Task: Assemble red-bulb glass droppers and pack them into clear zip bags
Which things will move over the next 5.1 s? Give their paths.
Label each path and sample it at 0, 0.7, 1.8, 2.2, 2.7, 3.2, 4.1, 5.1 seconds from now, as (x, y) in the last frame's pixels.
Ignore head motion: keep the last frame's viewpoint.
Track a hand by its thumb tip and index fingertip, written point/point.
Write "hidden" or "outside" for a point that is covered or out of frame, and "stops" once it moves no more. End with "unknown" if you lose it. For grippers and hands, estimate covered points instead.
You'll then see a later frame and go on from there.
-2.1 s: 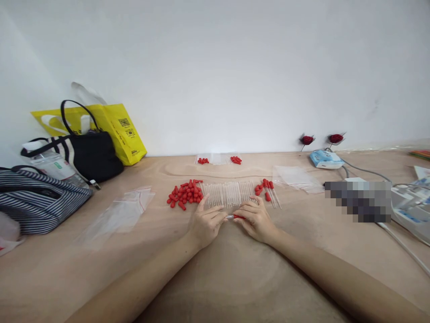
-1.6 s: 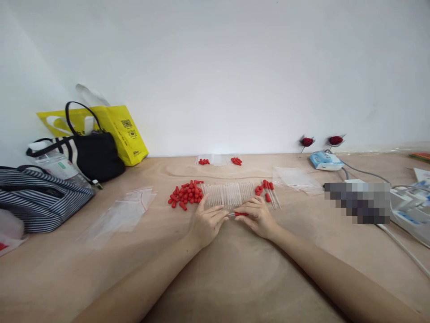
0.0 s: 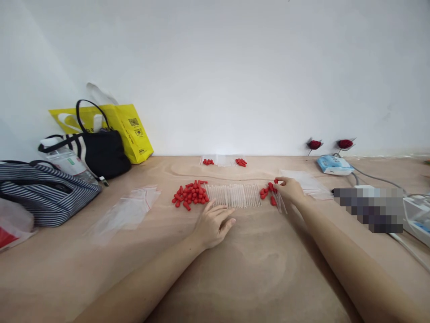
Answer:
red rubber bulb: (273, 201) (273, 201) (227, 211) (221, 211) (220, 209) (222, 208) (226, 219) (227, 219)
clear glass dropper tube: hidden hidden hidden hidden (247, 195) (238, 205) (239, 218) (239, 220)
left hand: (233, 220)/(236, 213) (233, 220)/(236, 216) (228, 209)/(228, 215) (225, 213)/(224, 213) (223, 210)/(225, 209) (225, 209)/(227, 208) (229, 219)/(229, 221) (230, 220)/(230, 223)
right hand: (274, 184)/(276, 180) (274, 194)/(275, 193) (243, 205)/(244, 208) (243, 192)/(248, 197) (248, 191)/(249, 195) (247, 209)/(239, 207) (249, 219)/(240, 220) (245, 221)/(239, 222)

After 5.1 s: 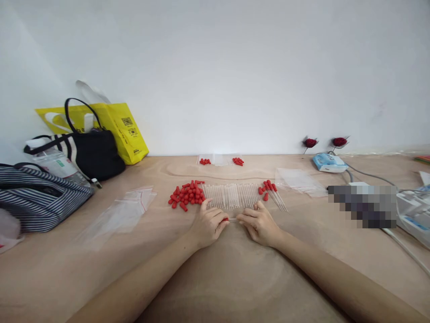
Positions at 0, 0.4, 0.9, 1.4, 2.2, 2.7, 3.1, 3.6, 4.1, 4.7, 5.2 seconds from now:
red rubber bulb: (225, 220) (225, 221) (226, 218) (227, 222) (268, 184) stops
clear glass dropper tube: (237, 220) (237, 220) (239, 218) (239, 222) (273, 196) (274, 197) stops
red rubber bulb: (265, 197) (265, 197) (265, 197) (265, 197) hidden hidden hidden (237, 207) (222, 215) (223, 210) (221, 208)
clear glass dropper tube: hidden hidden hidden hidden hidden hidden hidden hidden hidden (260, 191) (237, 207)
left hand: (228, 220)/(228, 224) (229, 221)/(228, 225) (229, 221)/(231, 218) (230, 222)/(231, 224) (225, 217)/(228, 208) (226, 218)/(227, 212) (226, 218)/(227, 212) (229, 216)/(233, 202) (225, 216)/(222, 219) (226, 212)/(229, 209) (223, 209)/(226, 206)
right hand: (243, 221)/(237, 223) (241, 222)/(236, 224) (242, 220)/(237, 218) (242, 222)/(240, 224) (269, 193)/(269, 193) (269, 191)/(270, 192) (268, 196)/(275, 200) (242, 209)/(244, 214) (262, 194)/(266, 199) (266, 195)/(268, 198) (250, 210)/(241, 206)

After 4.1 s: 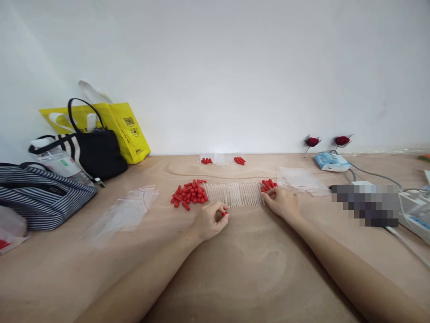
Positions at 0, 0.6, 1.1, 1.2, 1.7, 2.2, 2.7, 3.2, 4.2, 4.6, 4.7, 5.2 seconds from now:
red rubber bulb: (224, 214) (225, 208) (223, 206) (222, 206) (222, 206) (224, 214) (226, 216) (229, 218) (229, 217) (226, 209) (241, 187) (270, 181)
clear glass dropper tube: hidden (262, 190) (239, 205) (239, 204) (236, 207) (237, 213) (237, 214) (239, 218) (240, 216) (241, 213) (254, 197) (276, 193)
left hand: (227, 214)/(224, 217) (228, 210)/(231, 208) (225, 208)/(228, 205) (225, 207)/(228, 205) (225, 207)/(228, 206) (226, 213)/(228, 217) (229, 216)/(230, 220) (231, 219)/(231, 224) (229, 217)/(232, 220) (225, 211)/(229, 204) (223, 210)/(226, 196) (223, 212)/(225, 215)
right hand: (264, 193)/(268, 198) (267, 194)/(270, 197) (252, 209)/(243, 205) (252, 209)/(243, 205) (247, 213)/(237, 209) (249, 213)/(237, 213) (247, 215)/(240, 217) (246, 217)/(241, 220) (244, 215)/(241, 219) (245, 215)/(245, 217) (257, 201)/(256, 203) (275, 191)/(278, 194)

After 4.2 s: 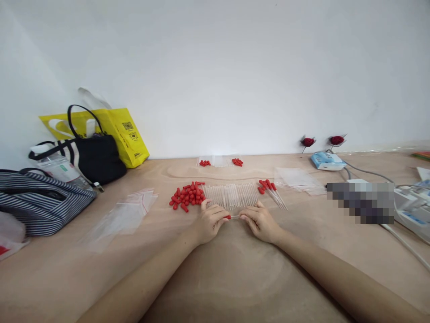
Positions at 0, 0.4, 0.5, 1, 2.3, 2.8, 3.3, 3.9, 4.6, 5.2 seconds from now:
red rubber bulb: (227, 217) (225, 210) (239, 188) (268, 182) hidden hidden hidden hidden hidden hidden
clear glass dropper tube: (239, 216) (239, 214) (252, 197) (274, 193) hidden hidden hidden hidden hidden hidden
red rubber bulb: hidden hidden hidden (260, 190) (260, 190) (245, 202) (231, 213) (231, 214) (224, 210) (224, 214)
clear glass dropper tube: hidden hidden hidden hidden hidden hidden hidden (256, 197) (254, 192) (241, 214)
left hand: (227, 217)/(230, 220) (224, 212)/(228, 205) (222, 211)/(224, 197) (222, 213)/(224, 216) (223, 213)/(225, 216) (223, 214)/(225, 215) (226, 218)/(232, 211) (232, 216)/(231, 217) (222, 213)/(226, 208) (222, 216)/(226, 212)
right hand: (242, 216)/(239, 220) (243, 215)/(244, 218) (254, 201)/(254, 204) (273, 191)/(276, 194) (262, 187)/(261, 187) (257, 184)/(257, 184) (243, 203)/(243, 204) (259, 193)/(260, 197) (258, 195)/(260, 201) (252, 219)/(251, 214)

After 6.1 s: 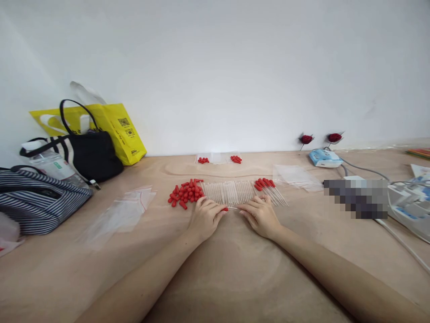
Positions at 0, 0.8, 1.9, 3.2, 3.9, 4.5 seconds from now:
red rubber bulb: (224, 209) (225, 216) (225, 218) (266, 182) (269, 183) hidden
clear glass dropper tube: (236, 209) (236, 216) (238, 217) (274, 192) hidden hidden
left hand: (225, 212)/(227, 210) (227, 216)/(228, 220) (228, 219)/(229, 220) (224, 214)/(227, 208) (225, 216)/(227, 214) (225, 214)/(226, 214)
right hand: (242, 211)/(238, 210) (243, 216)/(236, 218) (239, 219)/(238, 219) (272, 188)/(272, 187) (267, 190)/(271, 189) (256, 186)/(256, 188)

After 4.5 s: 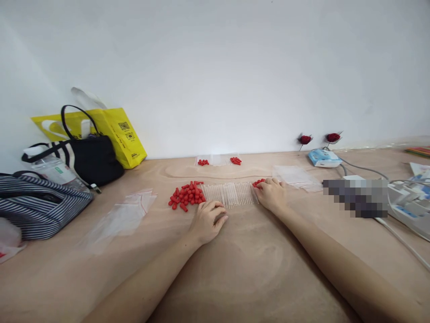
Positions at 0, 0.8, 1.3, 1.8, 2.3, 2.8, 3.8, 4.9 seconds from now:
red rubber bulb: (257, 185) (219, 206) (220, 211) (221, 209) (218, 209) (224, 218) (224, 216) (269, 183)
clear glass dropper tube: hidden (254, 196) (255, 195) (236, 207) (232, 212) (235, 218) (237, 216) (276, 194)
right hand: (256, 188)/(256, 189) (255, 192)/(259, 196) (260, 188)/(261, 190) (247, 211)/(236, 209) (236, 220)/(232, 217) (243, 217)/(237, 220) (239, 216)/(237, 219) (272, 190)/(273, 192)

